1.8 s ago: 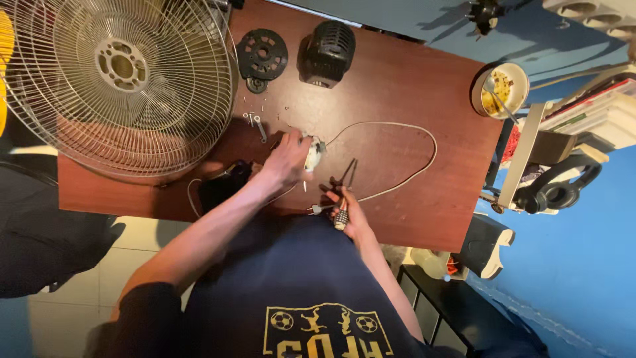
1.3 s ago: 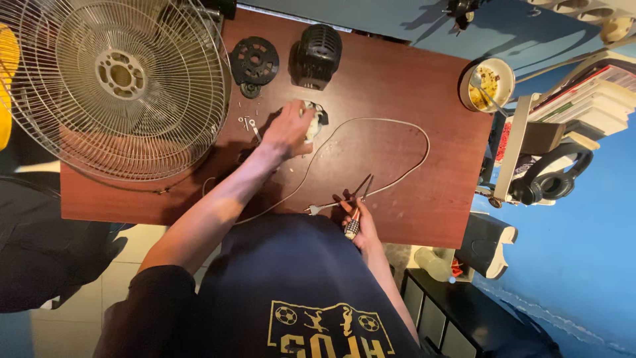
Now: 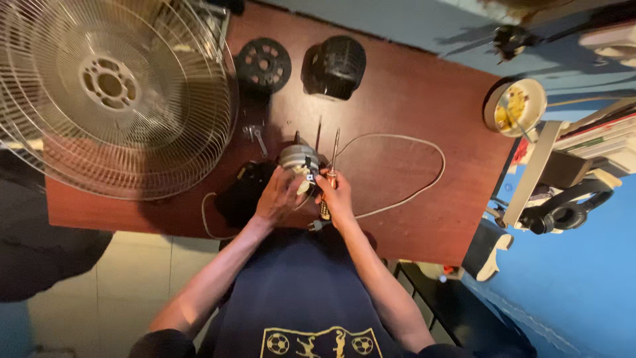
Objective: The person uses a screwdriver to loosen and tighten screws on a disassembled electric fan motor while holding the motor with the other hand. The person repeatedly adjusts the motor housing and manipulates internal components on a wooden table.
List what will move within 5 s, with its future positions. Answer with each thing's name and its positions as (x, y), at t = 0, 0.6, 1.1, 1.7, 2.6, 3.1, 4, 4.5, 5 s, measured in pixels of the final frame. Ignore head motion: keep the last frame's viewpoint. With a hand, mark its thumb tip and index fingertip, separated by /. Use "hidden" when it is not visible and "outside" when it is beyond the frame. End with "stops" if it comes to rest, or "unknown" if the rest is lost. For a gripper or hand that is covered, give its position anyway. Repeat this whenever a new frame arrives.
screwdriver with checkered grip: (331, 181) (324, 158) (322, 154) (324, 147) (322, 145) (320, 147) (331, 148) (298, 153) (298, 153)
small metal screw: (288, 119) (288, 119) (288, 119) (288, 119) (288, 119) (288, 119) (288, 119) (288, 120) (298, 145)
right hand: (318, 177)/(320, 174) (313, 178)/(316, 174) (315, 178)/(320, 175) (318, 176)/(322, 173) (318, 177)/(322, 174) (316, 178)/(320, 175) (347, 171)/(352, 153) (295, 124)/(288, 120) (308, 130)/(308, 123)

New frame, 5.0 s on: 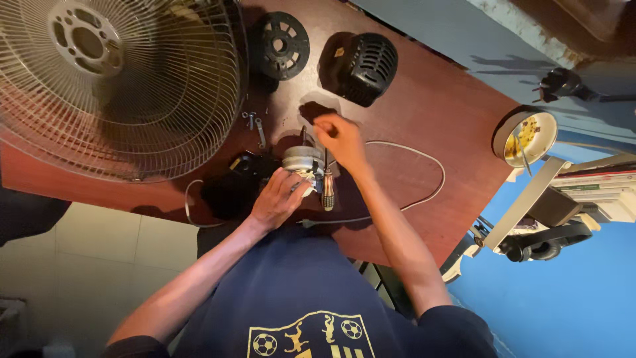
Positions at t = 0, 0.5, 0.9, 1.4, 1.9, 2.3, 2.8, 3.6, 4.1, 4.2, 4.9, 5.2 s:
small metal screw: (303, 144) (313, 179) (312, 180) (315, 181) (314, 182) (313, 181) hidden hidden hidden hidden hidden (320, 169)
right hand: (317, 130)/(318, 122) (318, 185)/(315, 178) (317, 186)/(315, 183) (320, 187)/(317, 180) (317, 187)/(315, 181) (315, 188)/(315, 181) (324, 182)/(324, 177) (325, 181)/(327, 168) (316, 173)/(326, 163) (317, 173)/(326, 162) stops

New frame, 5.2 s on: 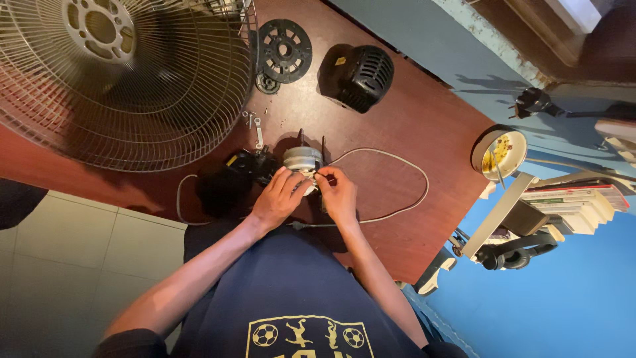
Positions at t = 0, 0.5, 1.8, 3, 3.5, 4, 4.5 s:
screwdriver with checkered grip: (324, 164) (324, 164) (324, 164) (324, 164) (324, 164) (325, 183) (365, 210)
small metal screw: (315, 174) (328, 176) (308, 177) (309, 176) hidden hidden hidden
right hand: (319, 176)/(321, 171) (333, 172)/(333, 168) (314, 186)/(312, 180) (314, 180)/(311, 177) (314, 181)/(309, 179) (340, 201)/(325, 189) (349, 200)/(361, 191)

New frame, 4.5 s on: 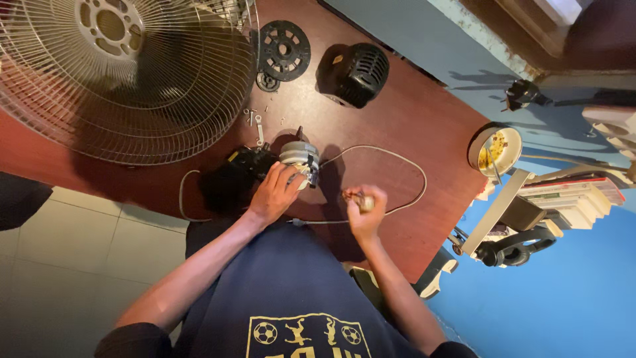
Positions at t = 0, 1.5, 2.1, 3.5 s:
screwdriver with checkered grip: (362, 202) (333, 183) (370, 145) (342, 124)
right hand: (347, 195)/(358, 186) (320, 189)/(322, 177) (387, 127)/(402, 111) (338, 108)/(348, 86)

